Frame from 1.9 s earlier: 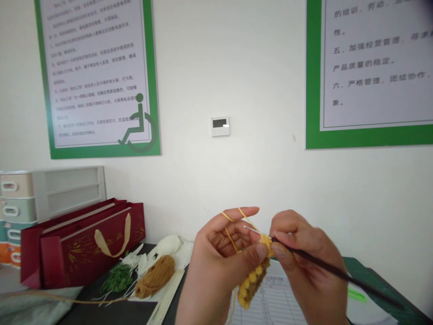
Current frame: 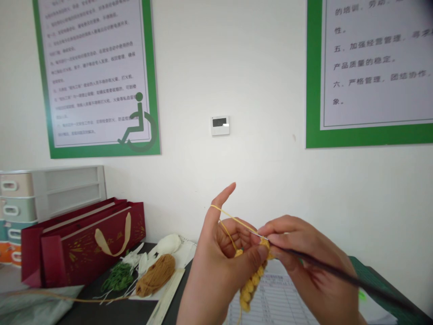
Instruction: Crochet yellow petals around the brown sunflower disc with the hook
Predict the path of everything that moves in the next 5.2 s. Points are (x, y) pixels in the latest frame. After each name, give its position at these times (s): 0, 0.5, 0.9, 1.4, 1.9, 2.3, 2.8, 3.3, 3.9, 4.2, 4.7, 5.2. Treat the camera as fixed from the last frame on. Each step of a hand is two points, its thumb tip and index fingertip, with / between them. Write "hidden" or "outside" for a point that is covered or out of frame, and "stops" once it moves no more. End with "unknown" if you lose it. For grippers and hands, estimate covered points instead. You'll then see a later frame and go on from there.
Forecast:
crochet hook with dark purple handle: (328, 269) (299, 226) (303, 221) (318, 224) (344, 295) (339, 279) (338, 248) (338, 276) (312, 228) (333, 281) (323, 227) (336, 281)
crocheted yellow and brown sunflower: (253, 274) (258, 281) (257, 272) (256, 271) (253, 264) (261, 252) (251, 246) (243, 243) (245, 243) (260, 258) (251, 256) (263, 266)
left hand: (282, 249)/(231, 187) (278, 259)/(255, 201) (276, 259)/(256, 206) (278, 266)/(261, 214) (274, 257)/(254, 209) (290, 260)/(247, 196) (285, 235)/(243, 197) (271, 226)/(226, 190) (279, 230)/(241, 193) (300, 260)/(270, 206) (289, 259)/(267, 213) (297, 274)/(277, 212)
right hand: (271, 250)/(270, 245) (288, 229)/(282, 235) (294, 225)/(286, 230) (305, 236)/(294, 237) (287, 265)/(284, 276) (291, 253)/(294, 247) (294, 236)/(299, 236) (293, 250)/(290, 246) (295, 226)/(294, 233) (306, 258)/(303, 268) (321, 226)/(311, 238) (316, 269)/(319, 272)

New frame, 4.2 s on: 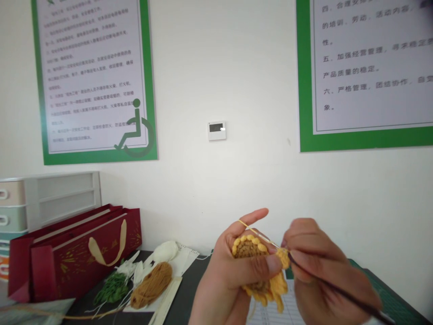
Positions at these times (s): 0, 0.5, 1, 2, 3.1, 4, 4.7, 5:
crochet hook with dark purple handle: (323, 283) (314, 231) (326, 283) (303, 233) (318, 228) (320, 268) (295, 223) (315, 229)
crocheted yellow and brown sunflower: (256, 264) (246, 261) (258, 271) (244, 259) (238, 254) stops
left hand: (292, 264)/(266, 211) (282, 263)/(262, 218) (289, 277)/(272, 217) (284, 258)/(255, 208) (274, 251)/(256, 220) (271, 243)/(249, 211) (274, 249)/(259, 225) (271, 253)/(258, 229)
right hand: (298, 262)/(296, 272) (312, 230)/(303, 242) (307, 272)/(310, 276) (287, 237)/(282, 241) (302, 235)/(293, 235) (275, 249)/(277, 252) (287, 218)/(284, 242) (297, 226)/(290, 241)

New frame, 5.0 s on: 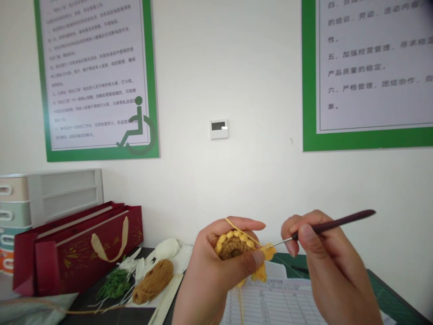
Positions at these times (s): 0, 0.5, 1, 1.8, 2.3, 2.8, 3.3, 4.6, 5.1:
crochet hook with dark purple handle: (319, 228) (310, 235) (334, 284) (306, 241) (357, 268) (322, 248) (317, 235) (353, 256) (326, 277)
crocheted yellow and brown sunflower: (240, 253) (241, 251) (261, 270) (246, 258) (257, 272) (240, 252) (252, 262) (244, 249) (245, 250)
left hand: (275, 252)/(261, 228) (277, 248)/(263, 223) (287, 276)/(276, 227) (286, 263)/(273, 227) (282, 301)/(276, 229) (279, 259)/(261, 214) (288, 273)/(272, 219) (276, 249)/(265, 225) (277, 247)/(256, 207)
right hand: (300, 225)/(294, 240) (293, 231)/(291, 237) (301, 263)/(306, 267) (287, 242)/(285, 245) (329, 264)/(322, 260) (278, 238)/(284, 241) (298, 239)/(292, 239) (303, 250)/(298, 245) (280, 249)/(282, 251)

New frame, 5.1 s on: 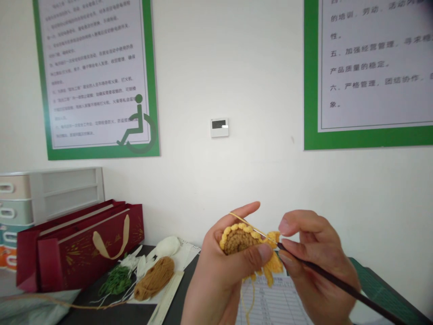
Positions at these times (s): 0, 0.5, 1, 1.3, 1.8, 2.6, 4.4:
crochet hook with dark purple handle: (326, 275) (344, 278) (310, 234) (350, 263) (343, 281) hidden (342, 285)
crocheted yellow and brown sunflower: (245, 248) (243, 246) (241, 247) (245, 247) (247, 249) (261, 265) (263, 266)
left hand: (278, 245)/(256, 205) (272, 238)/(255, 207) (275, 246)/(256, 209) (279, 243)/(261, 211) (285, 245)/(262, 207) (284, 276)/(277, 217) (287, 292)/(282, 217)
right hand: (280, 247)/(282, 249) (301, 251)/(295, 252) (292, 227)/(294, 243) (305, 246)/(303, 247) (301, 257)/(300, 267) unknown

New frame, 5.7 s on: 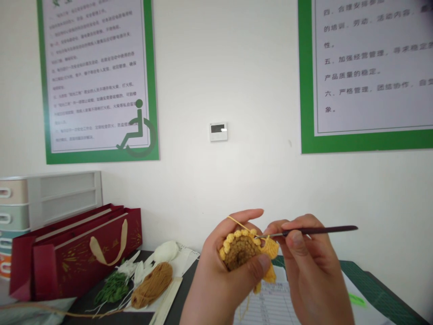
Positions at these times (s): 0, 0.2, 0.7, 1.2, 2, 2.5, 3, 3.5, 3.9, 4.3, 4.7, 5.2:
crochet hook with dark purple handle: (307, 231) (304, 227) (348, 265) (349, 255) (351, 239) (335, 264) (320, 289) (326, 259) (321, 262) (327, 244) (307, 280) (308, 294)
crocheted yellow and brown sunflower: (244, 255) (244, 252) (245, 252) (265, 269) (247, 257) (243, 252) (242, 252) (251, 269) (261, 271) (263, 254) (267, 281) (262, 281)
left hand: (285, 254)/(263, 214) (281, 251)/(261, 218) (278, 250)/(252, 206) (290, 286)/(280, 223) (283, 259)/(259, 218) (275, 250)/(254, 213) (279, 256)/(258, 215) (217, 221)/(235, 268) (244, 239)/(256, 212) (278, 243)/(264, 206) (266, 255)/(266, 243) (269, 270)/(254, 240)
right hand: (292, 231)/(288, 231) (294, 227)/(288, 231) (298, 250)/(296, 245) unknown

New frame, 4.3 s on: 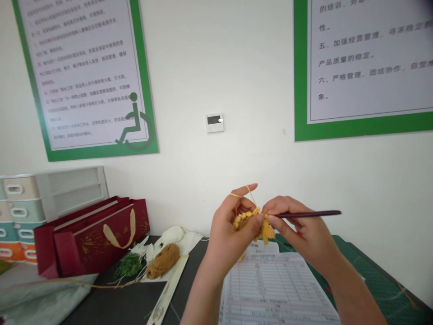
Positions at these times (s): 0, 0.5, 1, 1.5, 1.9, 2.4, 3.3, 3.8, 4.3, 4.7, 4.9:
crochet hook with dark purple handle: (302, 214) (291, 246) (292, 256) (295, 270) (296, 269) (290, 286) (283, 246) stops
crocheted yellow and brown sunflower: (253, 225) (259, 248) (255, 250) (253, 250) (251, 247) (253, 248) (253, 247) (253, 249) stops
left hand: (264, 216)/(255, 188) (258, 228)/(258, 219) (260, 241)/(249, 219) (269, 258)/(249, 219) (265, 248)/(247, 222) (268, 248)/(246, 222) (267, 249)/(253, 223) (267, 251)/(252, 221) (264, 249)/(255, 223) (261, 247)/(253, 226) (261, 246)/(254, 227)
right hand: (269, 218)/(268, 221) (268, 242)/(266, 236) (269, 250)/(269, 251) (269, 257)/(270, 258) (270, 255)/(272, 257) (272, 255)/(269, 256) (273, 241)/(278, 252) stops

